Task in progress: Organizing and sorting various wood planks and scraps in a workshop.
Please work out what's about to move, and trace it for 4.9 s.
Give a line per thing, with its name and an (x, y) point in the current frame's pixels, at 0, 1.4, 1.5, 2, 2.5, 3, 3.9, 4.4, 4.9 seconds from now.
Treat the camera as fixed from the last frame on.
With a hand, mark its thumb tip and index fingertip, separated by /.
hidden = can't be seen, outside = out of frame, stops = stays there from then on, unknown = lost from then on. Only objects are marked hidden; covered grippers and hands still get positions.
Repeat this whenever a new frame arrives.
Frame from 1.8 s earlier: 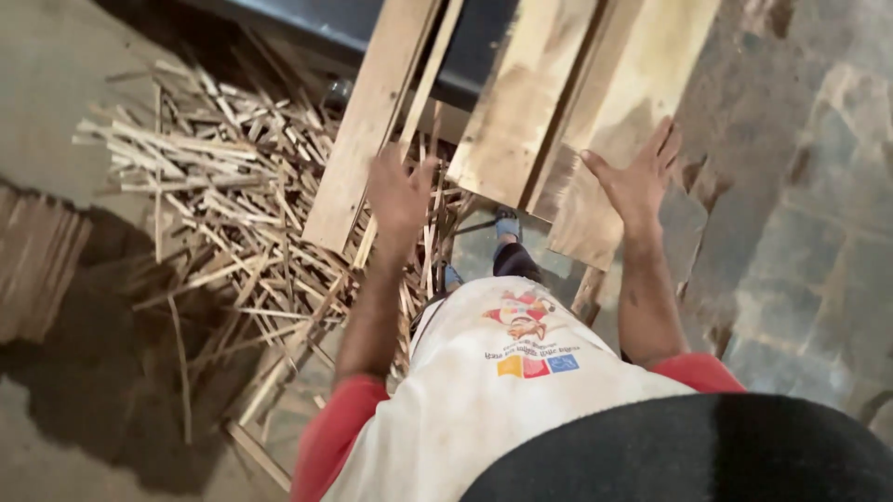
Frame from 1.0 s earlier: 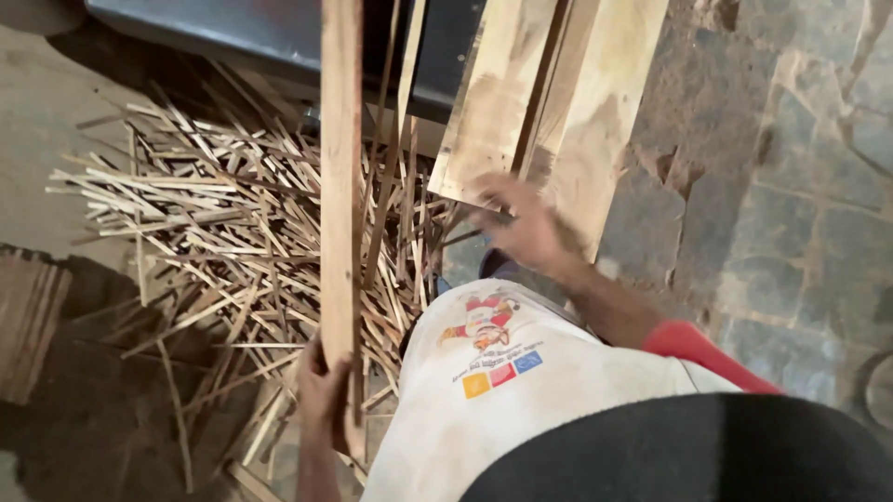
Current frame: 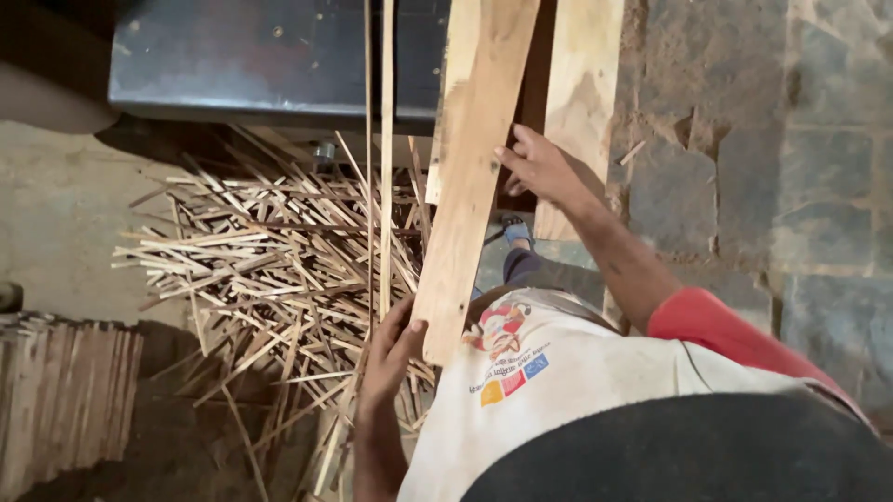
reddish-tan wood plank: (481, 139) (533, 87) (535, 82) (528, 80) stops
pale grained wood plank: hidden (382, 21) (382, 21) (355, 68) (353, 108) (358, 147) (379, 228) (429, 217) (452, 155)
left hand: (423, 326)/(421, 299) (517, 193)/(504, 169) (518, 189)/(508, 169) (396, 137)/(339, 117) (375, 203)/(338, 192) (384, 272)/(351, 274) (409, 453)/(363, 438) (421, 419)/(372, 384) (463, 330)/(413, 299)
right hand: (499, 149)/(501, 138) (577, 138)/(627, 92) (577, 138)/(627, 89) (586, 135)/(601, 103) (584, 146)/(605, 106) (456, 285)/(439, 246) (386, 302)/(383, 293) (434, 242)/(425, 239) (458, 288)/(454, 283)

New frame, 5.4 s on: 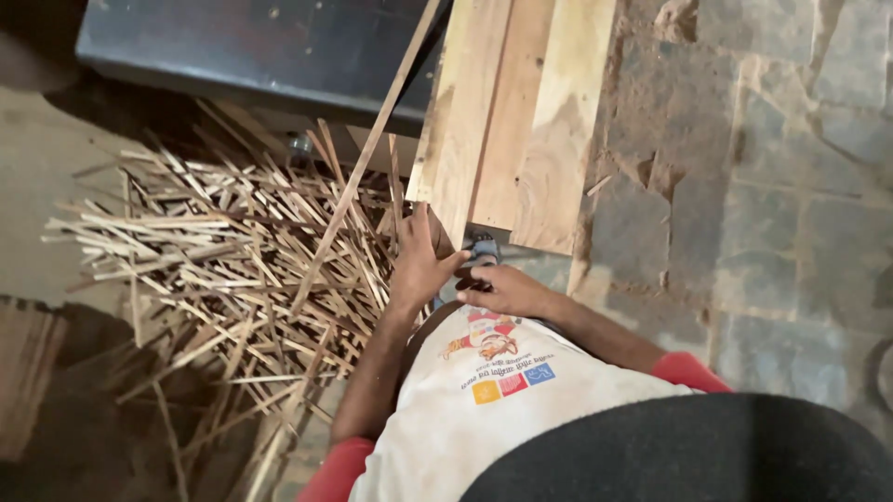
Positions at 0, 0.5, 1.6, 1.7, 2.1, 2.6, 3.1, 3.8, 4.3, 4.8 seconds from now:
pale grained wood plank: (467, 112) (473, 91) (479, 78) stops
plank with dark patch and pale edge: hidden outside (339, 47) (337, 54) (330, 84) (325, 135) (331, 244) (406, 180) (570, 91) (596, 80)
left hand: (467, 255)/(418, 202) (459, 248)/(445, 186) (367, 126)/(312, 93) (363, 138)/(308, 102) (349, 201)/(295, 159) (340, 284)/(305, 254) (371, 421)/(343, 420) (343, 376)/(339, 349) (508, 229)/(507, 236) (544, 203)/(535, 214)
right hand: (461, 297)/(465, 284) (457, 301)/(449, 273) (450, 291)/(442, 260) (449, 291)/(441, 261) (430, 300)/(415, 270) (391, 301)/(383, 275) (339, 297)/(351, 300) (396, 226)/(389, 196) (536, 93)/(608, 62) (547, 119)/(617, 57)

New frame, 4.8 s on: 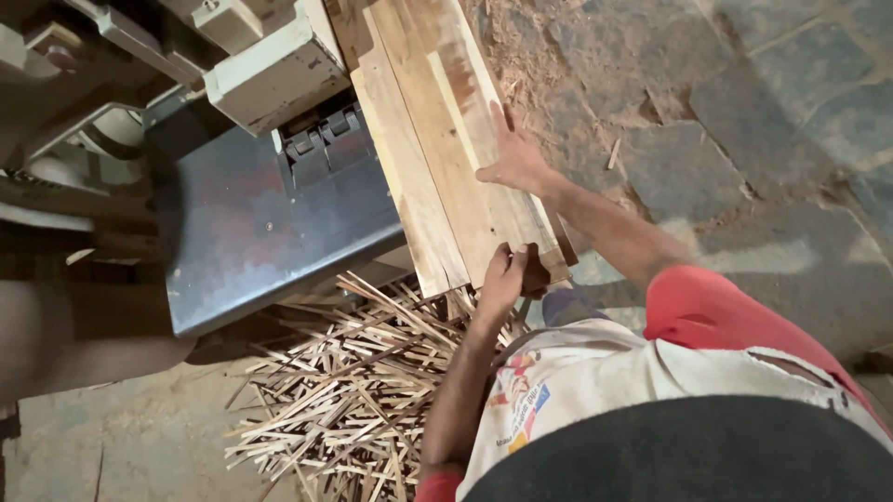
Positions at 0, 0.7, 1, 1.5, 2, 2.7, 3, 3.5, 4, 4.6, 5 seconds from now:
plank with dark patch and pale edge: (486, 132) (502, 160) (484, 156) (504, 161) stops
smooth golden wood plank: hidden (300, 188) (300, 188) (308, 224) (323, 247) (332, 298) (350, 325) (397, 357) (423, 295) (442, 219) (459, 191)
left hand: (520, 242)/(523, 253) (502, 304)/(497, 301) (382, 292)/(386, 299) (350, 255)/(320, 259) (369, 292)/(340, 298) (399, 379)/(369, 383) (429, 443)/(405, 448) outside outside/(456, 490) (454, 374)/(451, 358) (497, 299)/(469, 269)
right hand: (480, 176)/(500, 96) (482, 165)/(511, 96) (493, 177)/(494, 131) (530, 222)/(535, 162) (489, 303)/(472, 244) (486, 389)/(450, 364) (460, 397)/(444, 377) (424, 411)/(438, 396) (415, 326)/(400, 326) (455, 277)/(458, 256) (552, 267)/(569, 220)

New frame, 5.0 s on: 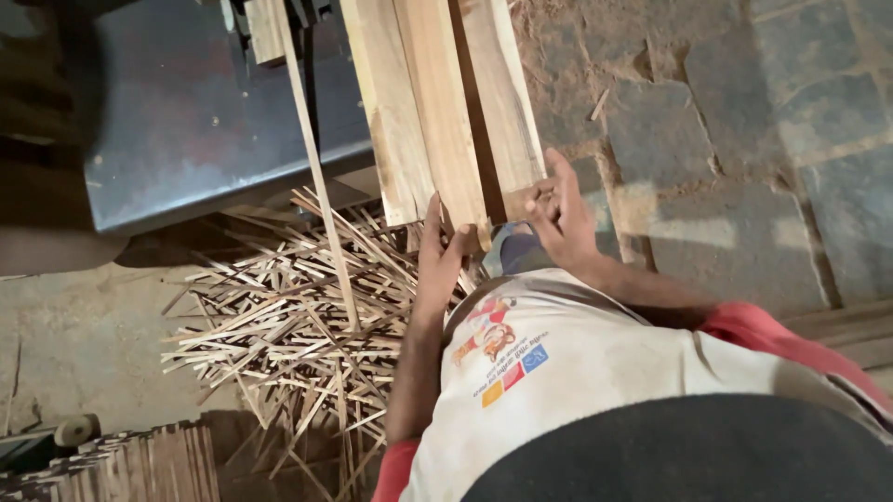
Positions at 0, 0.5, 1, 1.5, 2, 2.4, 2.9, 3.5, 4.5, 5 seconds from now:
whitish wood plank: (265, 31) (265, 31) (265, 31) (253, 179) (262, 208) (271, 252) (297, 282) (387, 223) (432, 123) (438, 127)
left hand: (465, 229)/(439, 194) (481, 252)/(442, 194) (477, 238)/(455, 184) (353, 166)/(322, 149) (339, 254)/(287, 240) (371, 332)/(325, 320) (444, 425)/(390, 408) (431, 455)/(377, 384) (449, 254)/(426, 218) (451, 238)/(424, 203)
right hand: (528, 202)/(554, 155) (518, 200)/(546, 145) (529, 195)/(552, 145) (523, 192)/(538, 138) (518, 195)/(545, 138) (456, 265)/(443, 213) (395, 355)/(376, 312) (402, 240)/(394, 222) (459, 316)/(456, 296) (459, 323)/(445, 298)

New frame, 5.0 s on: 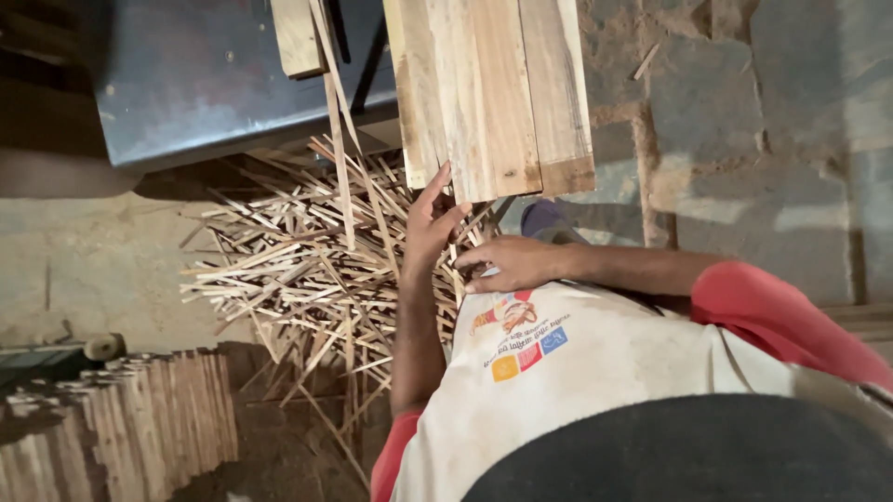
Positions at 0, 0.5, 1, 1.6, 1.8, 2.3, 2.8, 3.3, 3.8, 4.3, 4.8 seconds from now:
whitish wood plank: (469, 81) (462, 74) (458, 44) (460, 23) stops
wide beige wood plank: (297, 36) (297, 36) (297, 36) (297, 36) (224, 279) (210, 262) (312, 232) (424, 120) (522, 36) outside (574, 9)
left hand: (470, 204)/(446, 163) (465, 200)/(445, 161) (502, 157)/(441, 104) (436, 137)/(403, 105) (331, 176)/(264, 179) (363, 287)/(327, 279) (438, 325)/(376, 295) (467, 297)/(404, 228) (515, 179)/(497, 128) (549, 125)/(531, 86) (551, 117)/(540, 87)
right hand: (471, 293)/(458, 265) (500, 289)/(470, 263) (567, 103)/(575, 84) (562, 103)/(570, 75) (567, 98)/(574, 76) (563, 119)/(590, 69) (416, 266)/(412, 197) (434, 167)/(439, 103) outside outside outside

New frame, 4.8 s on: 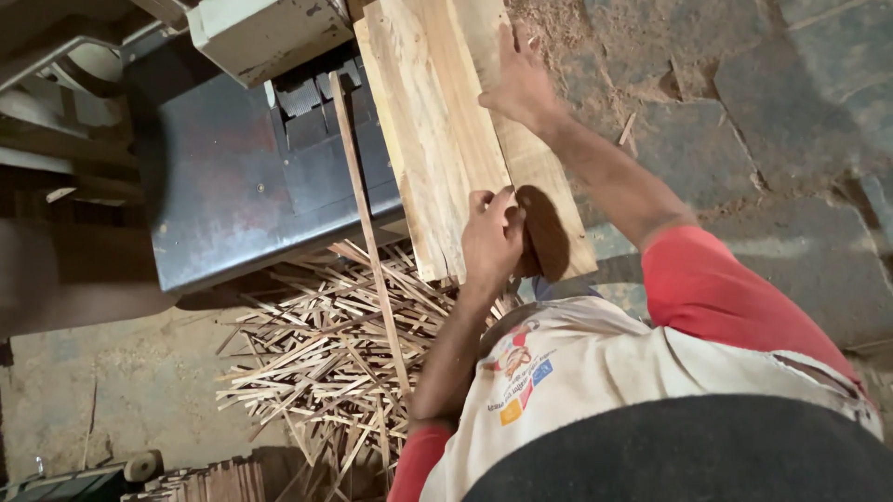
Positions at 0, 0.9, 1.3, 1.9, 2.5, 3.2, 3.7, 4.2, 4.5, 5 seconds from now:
wide beige wood plank: (519, 132) (509, 133) (499, 137) (499, 137) (499, 137) (499, 137) (499, 137) hidden hidden hidden
thin wood offcut strip: (368, 234) (361, 308) hidden hidden hidden hidden hidden hidden hidden hidden
narrow pale wood batten: hidden hidden (304, 187) (305, 199) (326, 245) (332, 322) (352, 357) (380, 356) (390, 400) (388, 405)
thin orange wood strip: hidden hidden (319, 175) (318, 187) (336, 238) (346, 315) (379, 352) (377, 475) outside hidden
left hand: (523, 211)/(509, 188) (369, 370)/(370, 365) (372, 407)/(371, 401) (358, 219)/(307, 228) (377, 296)/(334, 297) (404, 401)/(375, 396) (489, 494)/(471, 466) outside outside outside
right hand: (482, 103)/(511, 22) (502, 130)/(510, 76) (509, 144)/(508, 106) (620, 186)/(645, 129) (493, 351)/(462, 321) (444, 382)/(435, 359) (398, 351)/(392, 384) (402, 378)/(411, 385) (382, 403)/(393, 400) (378, 406)/(387, 404)

